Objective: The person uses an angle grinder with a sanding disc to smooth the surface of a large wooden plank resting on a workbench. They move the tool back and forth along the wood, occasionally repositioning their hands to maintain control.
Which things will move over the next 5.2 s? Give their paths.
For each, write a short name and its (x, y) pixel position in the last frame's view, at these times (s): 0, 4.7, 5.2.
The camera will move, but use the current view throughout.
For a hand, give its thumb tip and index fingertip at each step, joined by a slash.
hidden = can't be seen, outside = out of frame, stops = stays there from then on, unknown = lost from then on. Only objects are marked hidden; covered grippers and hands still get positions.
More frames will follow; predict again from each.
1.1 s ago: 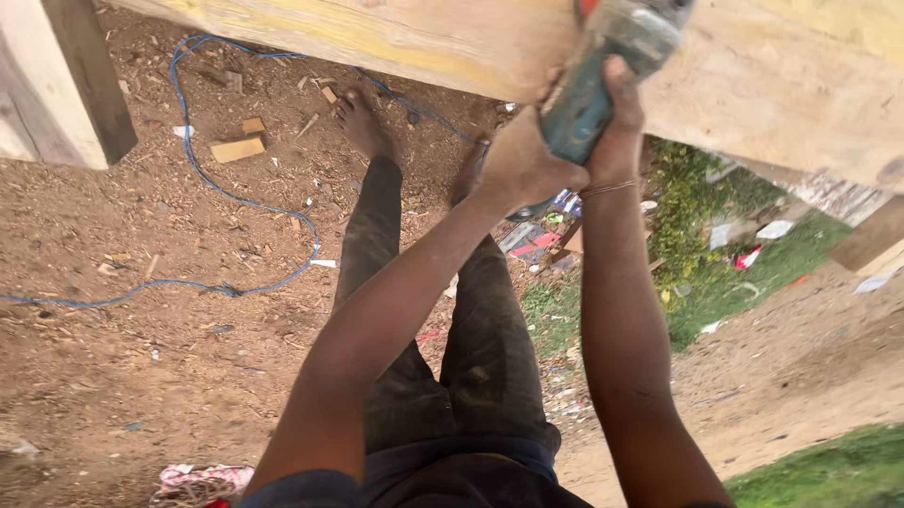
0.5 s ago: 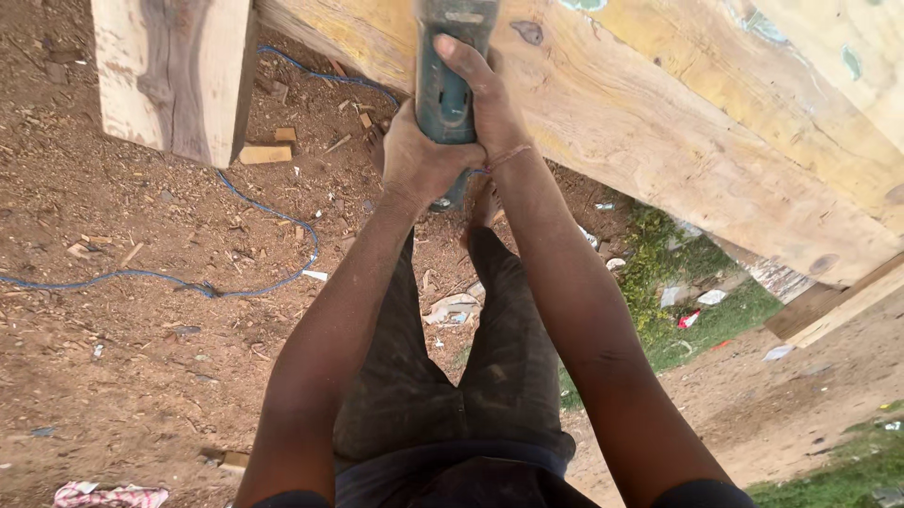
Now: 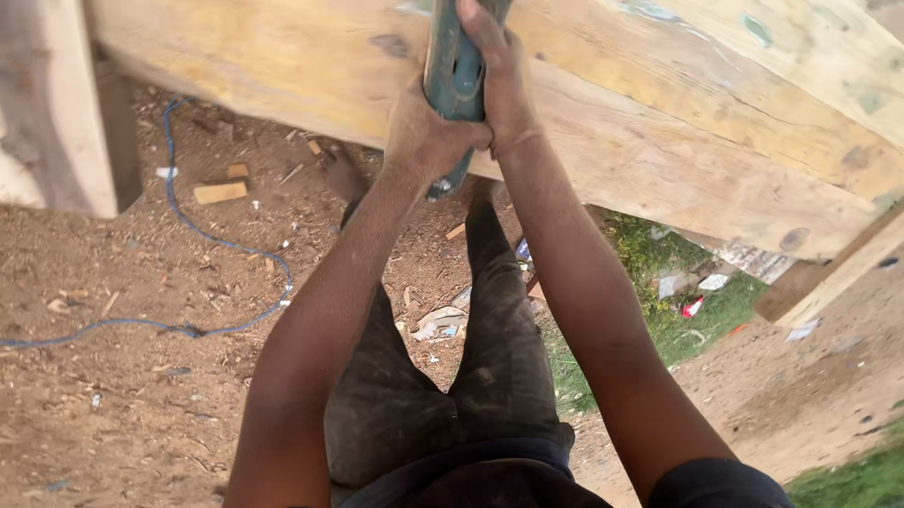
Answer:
teal angle grinder with orange sanding disc: (458, 59) outside outside
left hand: (486, 144)/(460, 93) outside outside

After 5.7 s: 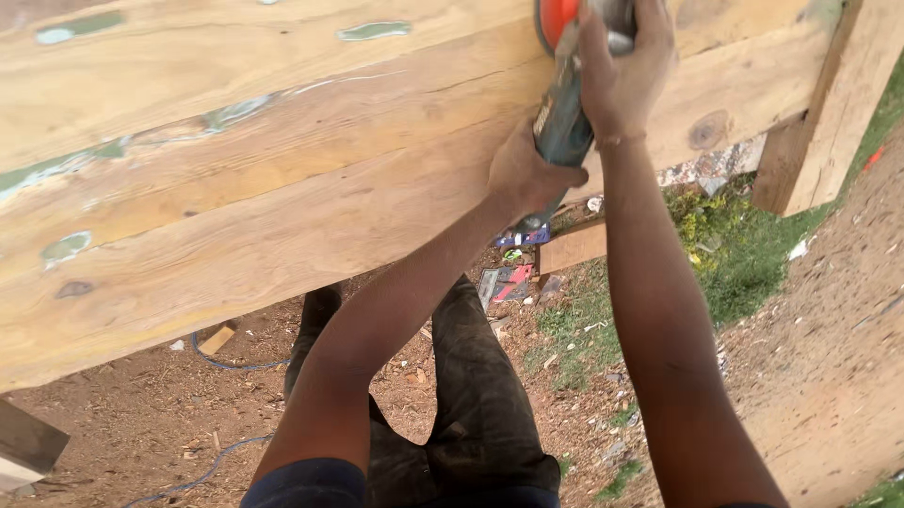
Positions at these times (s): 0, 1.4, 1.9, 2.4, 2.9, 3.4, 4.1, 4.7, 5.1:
teal angle grinder with orange sanding disc: (572, 92) (578, 102) (537, 81) (421, 119) (477, 150) (268, 327) (322, 278) (471, 278) (661, 276)
left hand: (580, 183)/(542, 137) (602, 162)/(570, 128) (569, 135)/(531, 98) (484, 146)/(452, 126) (512, 217)/(462, 175) (371, 356)/(341, 320) (379, 324)/(347, 287) (506, 346)/(484, 297) (640, 345)/(609, 300)

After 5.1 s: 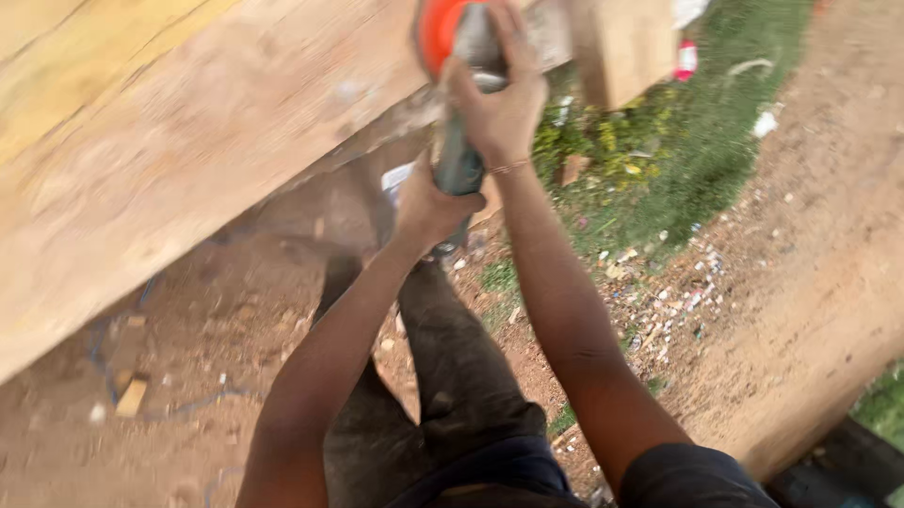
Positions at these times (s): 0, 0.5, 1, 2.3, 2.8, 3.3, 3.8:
teal angle grinder with orange sanding disc: (463, 120) (422, 190) (379, 144) (382, 220) (416, 218) (377, 185) (391, 204)
left hand: (478, 205)/(440, 172) (444, 262)/(431, 229) (410, 228)/(395, 189) (367, 291)/(376, 256) (377, 291)/(388, 258) (358, 276)/(360, 235) (360, 286)/(368, 253)
right hand: (449, 66)/(480, 8) (401, 147)/(431, 101) (355, 113)/(375, 57) (372, 218)/(375, 205) (413, 214)/(410, 201) (370, 179)/(361, 164) (394, 196)/(384, 186)

